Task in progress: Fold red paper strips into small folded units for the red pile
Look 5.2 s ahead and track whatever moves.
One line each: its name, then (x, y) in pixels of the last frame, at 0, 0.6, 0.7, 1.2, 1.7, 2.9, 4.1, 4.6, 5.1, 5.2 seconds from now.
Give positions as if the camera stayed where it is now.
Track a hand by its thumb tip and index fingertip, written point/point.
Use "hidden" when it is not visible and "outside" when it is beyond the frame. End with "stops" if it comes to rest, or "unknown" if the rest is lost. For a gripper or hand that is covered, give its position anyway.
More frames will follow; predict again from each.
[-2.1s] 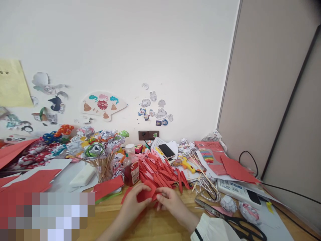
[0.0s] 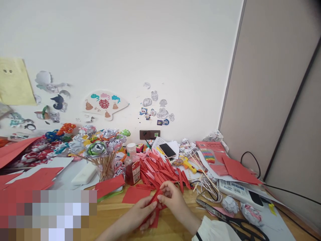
red paper sheet: (152, 204) (151, 210) (151, 211) (154, 211) (154, 210) (157, 200) (155, 204) (154, 203) (150, 209) (150, 209)
left hand: (160, 201)/(159, 211) (160, 202)/(159, 213) (161, 202)/(160, 213) (160, 204)/(159, 214) (161, 204)/(161, 214) (160, 209)/(153, 217) (156, 195)/(160, 207) (161, 204)/(159, 205) (157, 197)/(156, 205) (157, 198)/(156, 206)
right hand: (158, 197)/(161, 191) (158, 195)/(162, 199) (157, 195)/(162, 199) (158, 197)/(159, 201) (158, 195)/(160, 201) (164, 185)/(169, 191) (164, 186)/(163, 191) (162, 190)/(157, 193) (158, 196)/(158, 198) (157, 196)/(158, 200)

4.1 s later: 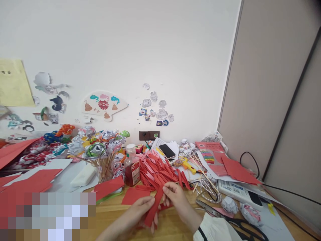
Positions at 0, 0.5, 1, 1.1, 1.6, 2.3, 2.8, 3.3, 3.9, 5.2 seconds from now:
red paper sheet: (155, 205) (154, 205) (150, 210) (150, 210) (151, 209) (153, 208) (152, 213) (158, 220) (159, 224) (159, 225)
left hand: (156, 196)/(160, 209) (161, 205)/(159, 206) (157, 199)/(156, 206) (157, 199)/(156, 207) (155, 201)/(157, 206) (155, 202)/(154, 207) (159, 202)/(158, 212) (156, 196)/(153, 206) (158, 202)/(153, 208) (159, 203)/(152, 211)
right hand: (164, 187)/(162, 192) (161, 191)/(157, 194) (157, 197)/(157, 199) (157, 197)/(158, 201) (156, 198)/(158, 203) (157, 196)/(160, 207) (158, 194)/(160, 205) (160, 204)/(165, 210) stops

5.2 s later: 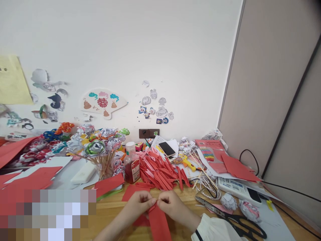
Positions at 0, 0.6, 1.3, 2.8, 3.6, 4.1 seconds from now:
red paper sheet: (159, 221) (160, 216) (156, 190) (152, 202) (151, 212) (150, 212)
left hand: (159, 200)/(151, 208) (156, 195)/(150, 202) (152, 189)/(145, 195) (157, 197)/(157, 200) (157, 201)/(159, 205) (157, 196)/(154, 201)
right hand: (159, 202)/(167, 208) (158, 196)/(163, 205) (161, 188)/(163, 190) (158, 196)/(160, 202) (157, 196)/(162, 210) (157, 195)/(161, 204)

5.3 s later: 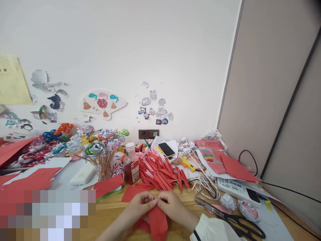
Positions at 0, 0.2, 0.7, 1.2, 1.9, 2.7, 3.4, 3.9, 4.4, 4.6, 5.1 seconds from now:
red paper sheet: (158, 220) (160, 218) (160, 220) (159, 221) (158, 219) (153, 191) (154, 194) (153, 197) (155, 202) (155, 202) (155, 205)
left hand: (158, 200)/(154, 204) (156, 195)/(153, 203) (158, 201)/(153, 205) (158, 200)/(151, 207) (158, 197)/(154, 206) (148, 184)/(143, 188) (150, 188)/(150, 186) (151, 185)/(151, 193) (156, 194)/(153, 196) (156, 194)/(153, 197) (157, 195)/(151, 203)
right hand: (156, 200)/(162, 209) (156, 198)/(162, 207) (155, 199)/(160, 208) (155, 201)/(161, 210) (155, 201)/(160, 208) (159, 191)/(157, 190) (161, 190)/(159, 189) (163, 191)/(158, 191) (158, 196)/(155, 199) (156, 197)/(156, 200) (156, 198)/(158, 203)

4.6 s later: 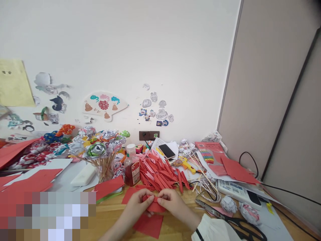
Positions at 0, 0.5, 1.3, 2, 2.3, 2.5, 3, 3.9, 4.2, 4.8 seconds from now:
red paper sheet: (155, 204) (156, 208) (157, 209) (154, 197) (154, 194) (155, 192) (154, 196) (155, 200) stops
left hand: (157, 196)/(154, 199) (157, 197)/(152, 205) (158, 204)/(153, 214) (154, 193)/(151, 196) (151, 190)/(149, 192) (151, 190)/(150, 186) (150, 187)/(149, 193) (155, 193)/(152, 199) stops
right hand: (157, 200)/(156, 202) (157, 200)/(159, 205) (160, 195)/(163, 203) (157, 200)/(159, 201) (159, 195)/(159, 197) (162, 190)/(159, 188) (164, 194)/(157, 193) (157, 197)/(156, 202) stops

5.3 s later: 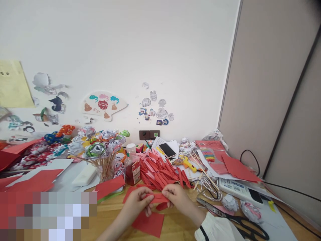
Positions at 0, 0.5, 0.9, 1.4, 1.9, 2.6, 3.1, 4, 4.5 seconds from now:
left hand: (156, 194)/(153, 197) (155, 192)/(153, 195) (154, 191)/(153, 195) (153, 191)/(152, 195) (158, 197)/(153, 204) (155, 195)/(153, 196) (153, 197)/(152, 197) (156, 195)/(151, 197) (156, 202)/(152, 208)
right hand: (163, 191)/(162, 198) (164, 192)/(159, 192) (162, 198)/(157, 195) (162, 198)/(156, 195) (159, 200)/(159, 204) (161, 194)/(156, 196) (160, 200)/(157, 198) (161, 197)/(163, 205) (158, 202)/(161, 210)

